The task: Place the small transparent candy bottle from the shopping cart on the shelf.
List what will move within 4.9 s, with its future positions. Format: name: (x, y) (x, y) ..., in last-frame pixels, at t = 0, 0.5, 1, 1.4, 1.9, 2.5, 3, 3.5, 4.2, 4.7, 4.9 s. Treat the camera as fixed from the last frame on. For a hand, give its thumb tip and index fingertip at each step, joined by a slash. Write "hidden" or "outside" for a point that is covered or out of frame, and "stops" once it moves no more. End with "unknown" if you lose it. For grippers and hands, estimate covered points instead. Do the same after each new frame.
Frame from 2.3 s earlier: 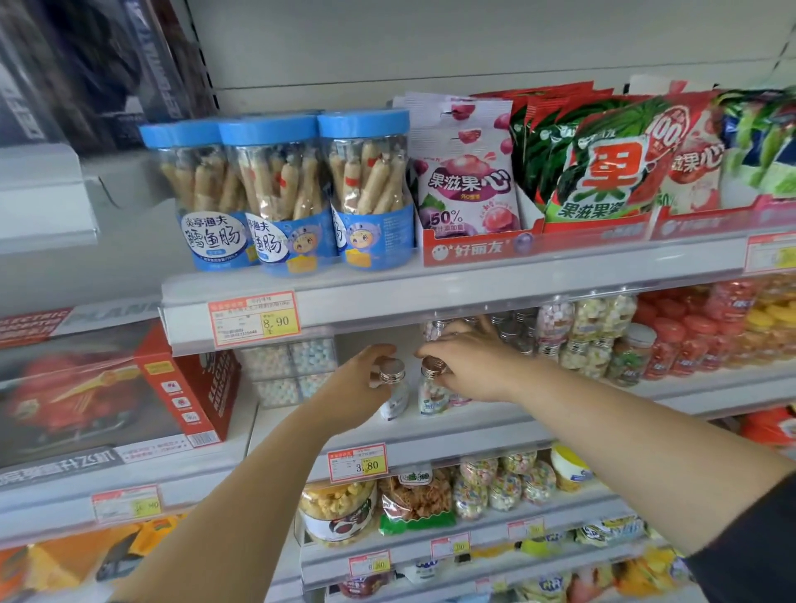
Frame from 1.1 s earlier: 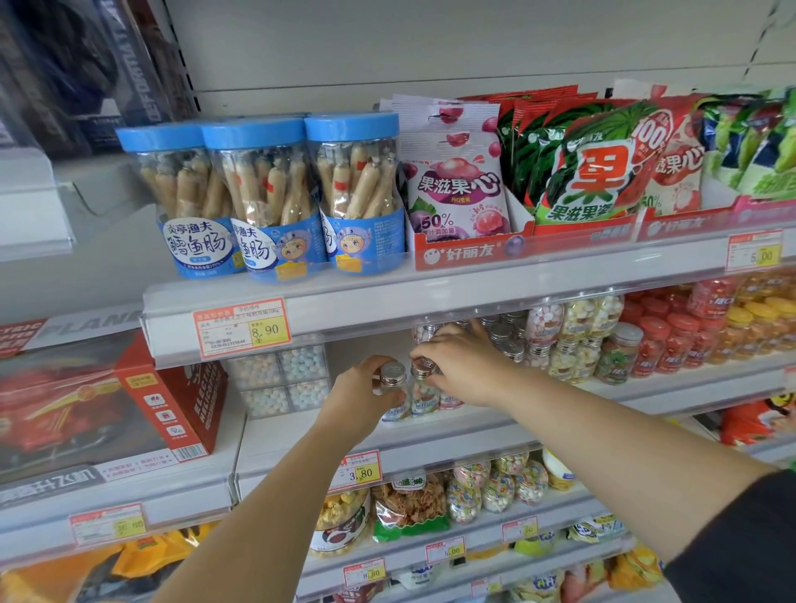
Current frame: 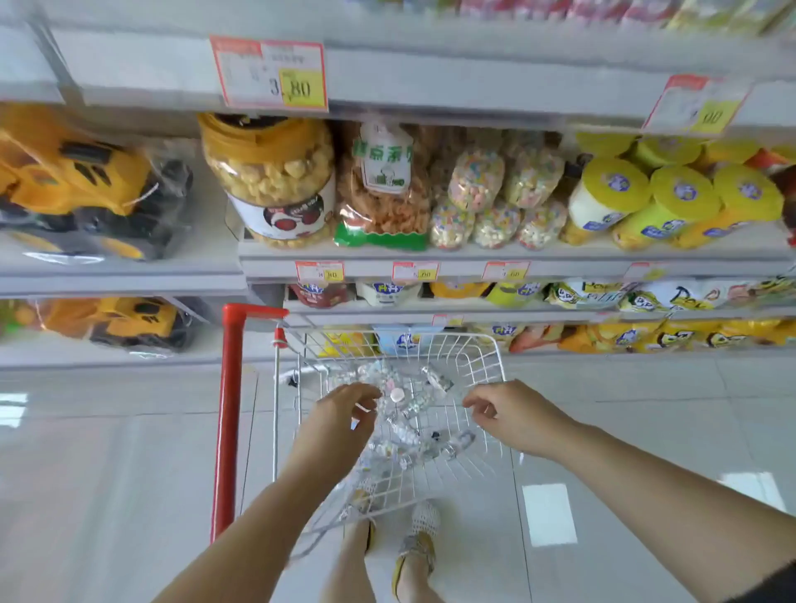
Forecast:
small clear candy bottle with silver cap: hidden (421, 447) (423, 449) (424, 413) (427, 264) outside outside outside outside stops
small clear candy bottle with silver cap: (459, 444) (459, 444) (444, 442) (466, 406) (594, 226) outside outside outside outside stops
left hand: (368, 415)/(384, 399) (399, 450)/(408, 436) (415, 459)/(417, 445) (409, 387)/(409, 403) (420, 218)/(408, 205) outside outside outside outside (402, 12)/outside outside
right hand: (476, 416)/(464, 412) (468, 445)/(453, 443) (453, 448)/(449, 451) (454, 394)/(457, 386) (593, 203)/(570, 190) outside outside outside outside outside outside

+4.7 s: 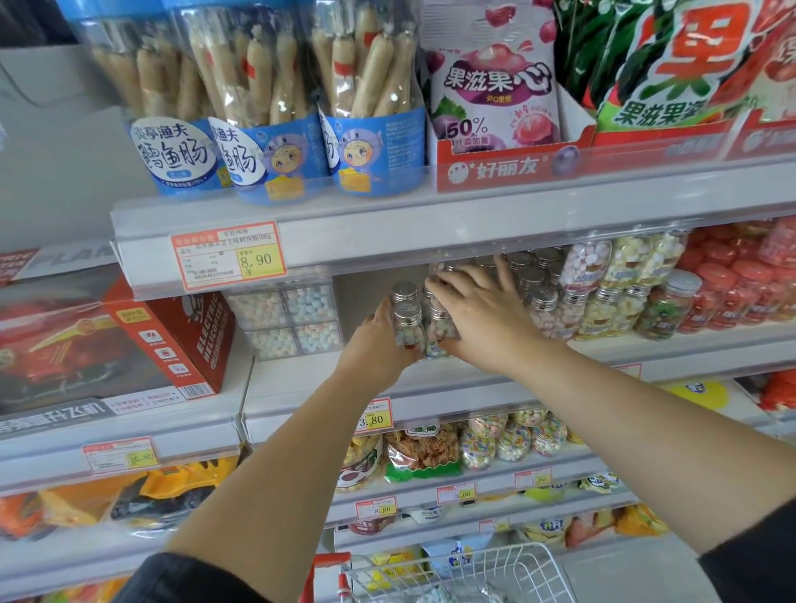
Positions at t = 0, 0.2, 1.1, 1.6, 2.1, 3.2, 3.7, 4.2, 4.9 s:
small clear candy bottle with silver cap: hidden hidden hidden outside outside (389, 541) (348, 364) (372, 322) (392, 285)
small clear candy bottle with silver cap: hidden hidden hidden outside outside (518, 463) (467, 269) (426, 256) (424, 267)
left hand: (424, 354)/(391, 296) (423, 355)/(388, 298) outside outside outside (382, 492)/(375, 461) (332, 345)/(339, 335) (364, 300)/(359, 285) (366, 253)/(389, 235)
right hand: (437, 344)/(428, 275) (438, 352)/(434, 288) outside outside outside (550, 485)/(537, 478) (483, 263)/(483, 252) (425, 255)/(414, 232) (418, 265)/(412, 256)

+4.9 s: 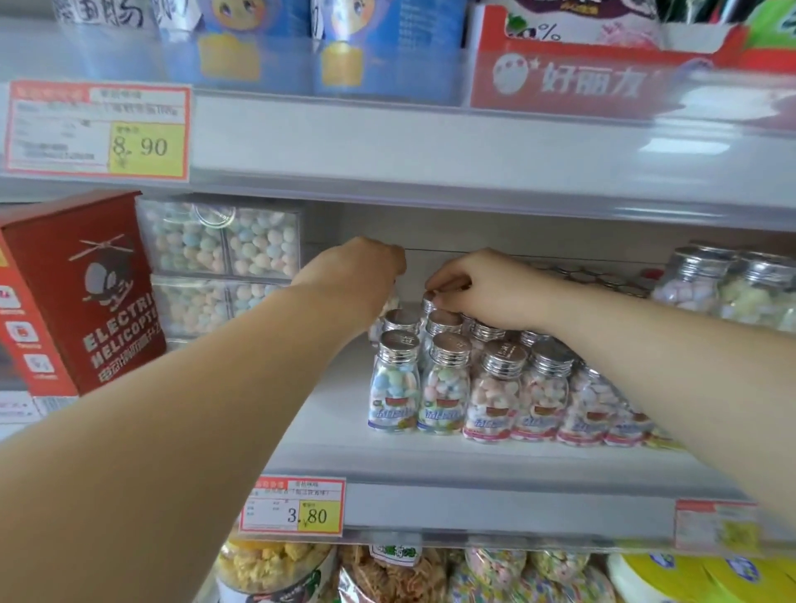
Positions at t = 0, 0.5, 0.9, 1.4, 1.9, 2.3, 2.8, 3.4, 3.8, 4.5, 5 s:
small clear candy bottle with silver cap: (387, 311) (399, 306) stops
left hand: (362, 273)/(397, 260) (379, 318)/(407, 290) (371, 327)/(381, 312) (363, 331)/(378, 311) (363, 346)/(397, 352) (340, 360)/(375, 317) outside outside outside outside outside
right hand: (427, 301)/(422, 292) (432, 303)/(423, 290) (434, 305)/(422, 295) (439, 305)/(424, 293) (437, 293)/(401, 294) (450, 341)/(412, 320) outside outside outside outside outside

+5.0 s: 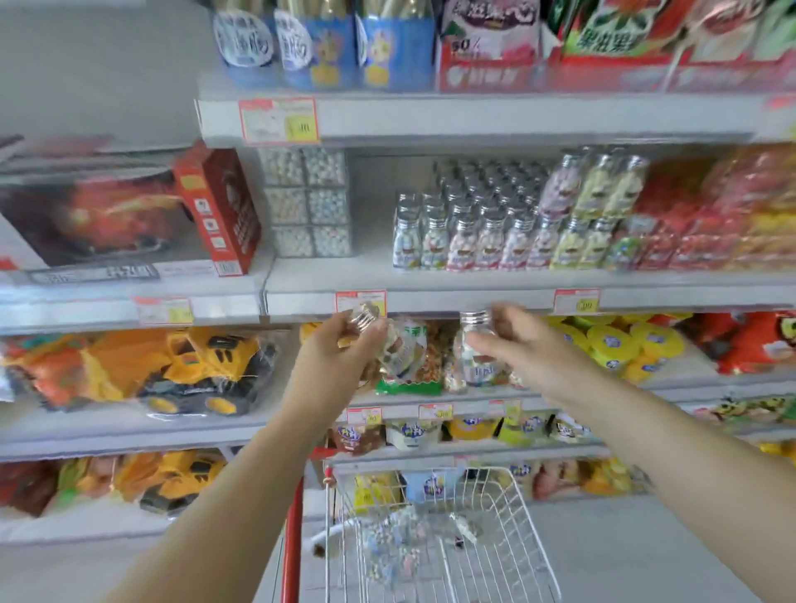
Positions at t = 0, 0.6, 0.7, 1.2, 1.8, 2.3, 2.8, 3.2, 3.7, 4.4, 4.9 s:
small clear candy bottle with silver cap: (379, 336) (386, 179) (388, 168) (395, 164) (403, 183) stops
small clear candy bottle with silver cap: (478, 348) (444, 158) (439, 152) (423, 178) (423, 185) stops
small clear candy bottle with silver cap: (464, 527) (464, 527) (464, 527) (464, 527) (464, 527) (464, 527) (464, 527) (464, 527) (464, 527) (460, 522) (453, 548)
left hand: (383, 319)/(380, 334) (393, 185)/(379, 164) (394, 177)/(386, 155) (392, 156)/(387, 138) (406, 184)/(407, 167) (406, 186)/(409, 189) (397, 187)/(406, 184) (379, 265)/(398, 247) (389, 504)/(399, 494) outside/(397, 601) outside
right hand: (462, 335)/(463, 318) (447, 158)/(459, 158) (440, 154)/(453, 157) (409, 190)/(413, 169) (412, 191)/(419, 185) (416, 191)/(420, 188) (417, 184)/(421, 180) (436, 289)/(425, 287) (454, 501)/(449, 502) (467, 563)/(454, 541) (449, 557)/(449, 552)

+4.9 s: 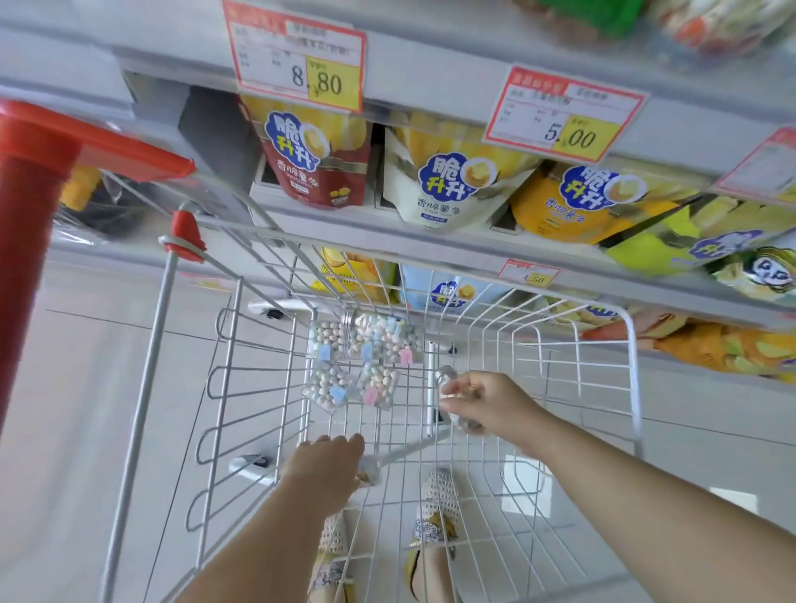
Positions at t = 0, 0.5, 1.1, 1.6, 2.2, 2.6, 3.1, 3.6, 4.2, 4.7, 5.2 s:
small clear candy bottle with silver cap: (453, 398) (574, 413) hidden hidden hidden hidden hidden hidden hidden hidden hidden
left hand: (357, 476)/(358, 449) (397, 422)/(408, 426) unknown
right hand: (442, 409)/(444, 400) (587, 425)/(517, 394) unknown

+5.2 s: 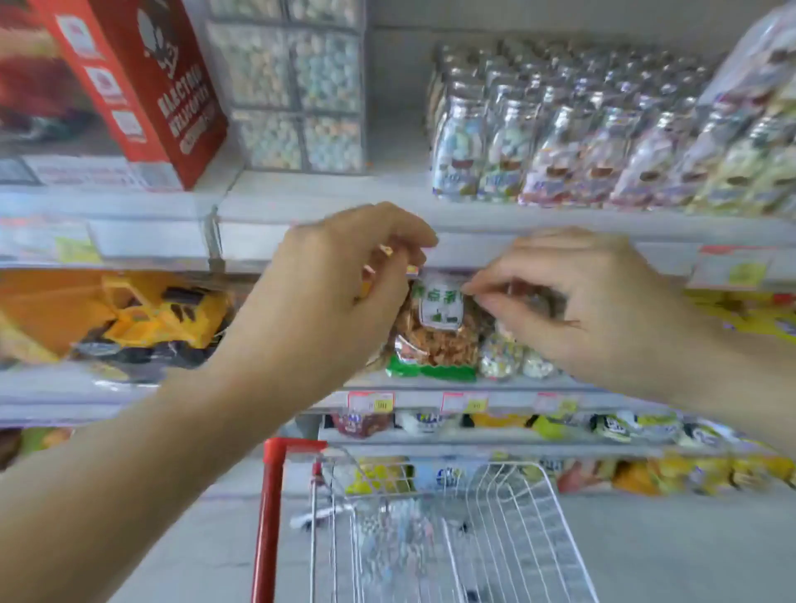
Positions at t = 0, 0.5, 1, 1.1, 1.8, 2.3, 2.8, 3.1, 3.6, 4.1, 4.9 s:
small clear candy bottle with silver cap: hidden hidden (394, 509) (394, 514) (418, 510) (455, 451) (584, 39) outside (485, 11) (481, 44) hidden
left hand: (398, 258)/(440, 248) (384, 521)/(399, 507) (402, 600)/(395, 575) outside/(398, 581) (419, 527)/(417, 520) (474, 537)/(468, 469) (398, 207)/(416, 174) (394, 146)/(414, 124) (403, 148)/(416, 136) (405, 148)/(418, 135) (378, 167)/(406, 149)
right hand: (484, 294)/(464, 296) (441, 519)/(432, 514) (416, 552)/(393, 521) (421, 542)/(396, 532) (412, 550)/(412, 475) (489, 484)/(478, 375) (624, 47)/outside outside outside (482, 42)/(478, 41) (500, 115)/(473, 117)

